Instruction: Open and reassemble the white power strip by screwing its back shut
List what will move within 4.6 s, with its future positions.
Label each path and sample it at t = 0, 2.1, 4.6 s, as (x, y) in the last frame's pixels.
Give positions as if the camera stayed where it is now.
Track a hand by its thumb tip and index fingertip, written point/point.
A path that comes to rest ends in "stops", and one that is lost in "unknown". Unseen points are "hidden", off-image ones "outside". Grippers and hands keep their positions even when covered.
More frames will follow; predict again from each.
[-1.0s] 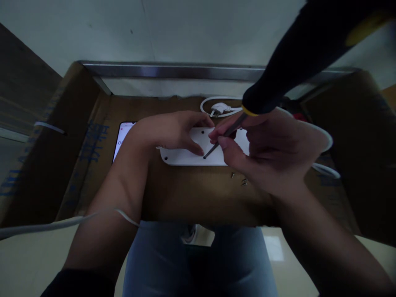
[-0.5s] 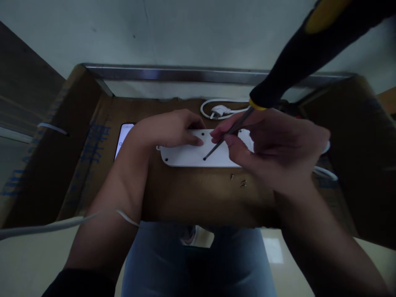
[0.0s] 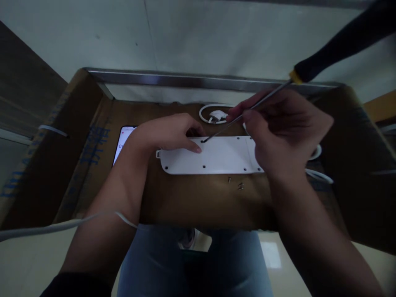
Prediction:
black and yellow screwdriver: (312, 66) (249, 58) (245, 46)
left hand: (199, 149)/(203, 139) (223, 131)/(221, 132) (231, 124)/(217, 129)
right hand: (243, 111)/(243, 116) (217, 107)/(224, 113) unknown

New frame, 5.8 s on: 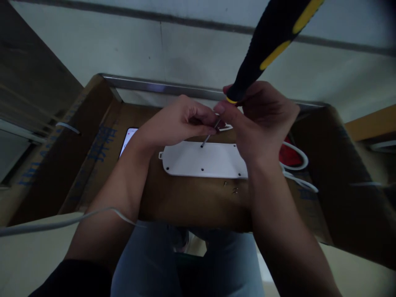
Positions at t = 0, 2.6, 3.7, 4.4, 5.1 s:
black and yellow screwdriver: (246, 76) (246, 75) (242, 80) (253, 85) (278, 72)
left hand: (219, 134)/(213, 136) (198, 133)/(213, 138) (216, 140)/(220, 140) (223, 137)/(218, 137) (222, 123)/(224, 118)
right hand: (212, 105)/(228, 97) (218, 111)/(223, 124) (212, 118)/(220, 120) (226, 109)/(224, 87) (272, 74)/(276, 60)

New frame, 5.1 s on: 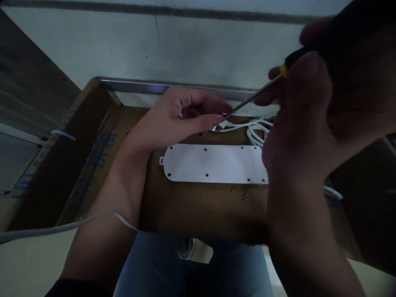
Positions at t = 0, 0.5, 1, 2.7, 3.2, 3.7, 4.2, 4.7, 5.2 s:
black and yellow screwdriver: (298, 59) (242, 82) (201, 73) hidden (159, 42) (166, 45) (163, 42) (160, 47) (172, 49)
left hand: (227, 124)/(229, 119) (202, 137)/(210, 134) (190, 139)/(193, 135) unknown
right hand: (293, 61)/(299, 41) (225, 100)/(220, 79) (181, 104)/(176, 94) unknown

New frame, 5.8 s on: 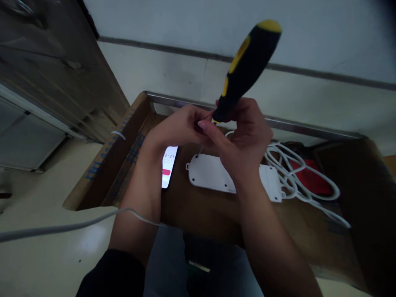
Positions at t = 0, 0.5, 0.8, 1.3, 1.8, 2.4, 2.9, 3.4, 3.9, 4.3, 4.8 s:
black and yellow screwdriver: (230, 96) (225, 96) (227, 95) (232, 91) (227, 91) (225, 91) (232, 96) (238, 105) (242, 98) (245, 100) (246, 106)
left hand: (214, 143)/(203, 137) (211, 143)/(201, 139) (213, 148)/(208, 140) (215, 141)/(212, 141) (214, 142)/(208, 139) (216, 143)/(211, 136) (218, 141)/(209, 138) (220, 146)/(207, 137) (222, 138)/(214, 132) (228, 133)/(218, 135) (227, 142)/(217, 146)
right hand: (202, 124)/(216, 111) (199, 126)/(217, 103) (204, 121)/(217, 114) (213, 119)/(215, 92) (206, 122)/(208, 105) (208, 122)/(210, 108) (207, 123)/(210, 107) (208, 120)/(223, 108) (219, 117)/(223, 93) (223, 114)/(225, 94) (225, 113)/(225, 103)

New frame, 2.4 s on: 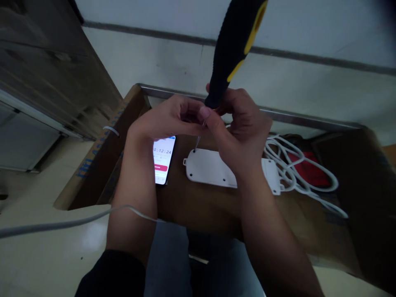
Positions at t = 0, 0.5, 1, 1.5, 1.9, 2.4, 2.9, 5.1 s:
black and yellow screwdriver: (222, 78) (229, 84) (235, 93) (240, 86) (242, 87) (244, 93) (221, 102) (225, 133)
left hand: (213, 135)/(207, 129) (215, 134)/(206, 131) (216, 139)/(203, 129) (219, 131)/(211, 125) (225, 125)/(215, 128) (224, 134)/(214, 139) (213, 151)/(206, 146) (210, 165)/(207, 160)
right hand: (203, 114)/(205, 98) (202, 114)/(205, 96) (203, 110)/(219, 97) (216, 107)/(219, 80) (219, 103)/(220, 81) (222, 103)/(221, 91) (202, 122)/(201, 112) unknown

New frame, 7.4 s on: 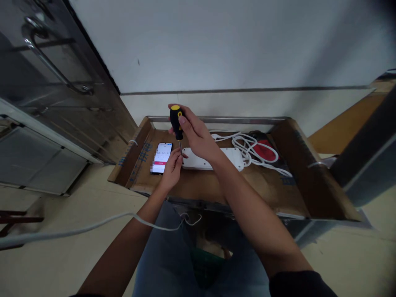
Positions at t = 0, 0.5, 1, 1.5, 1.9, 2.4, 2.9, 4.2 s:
left hand: (182, 156)/(186, 159) (183, 158)/(185, 160) (185, 165)/(183, 159) (191, 168)/(185, 163) (191, 168)/(183, 162) (183, 164)/(184, 166) (188, 166)/(182, 162) (190, 167)/(182, 163)
right hand: (178, 117)/(169, 108) (165, 136)/(168, 119) (178, 134)/(161, 120) (186, 129)/(169, 122) (165, 119)/(173, 117) (157, 135)/(168, 123) (177, 133)/(168, 117) (163, 127)/(168, 116)

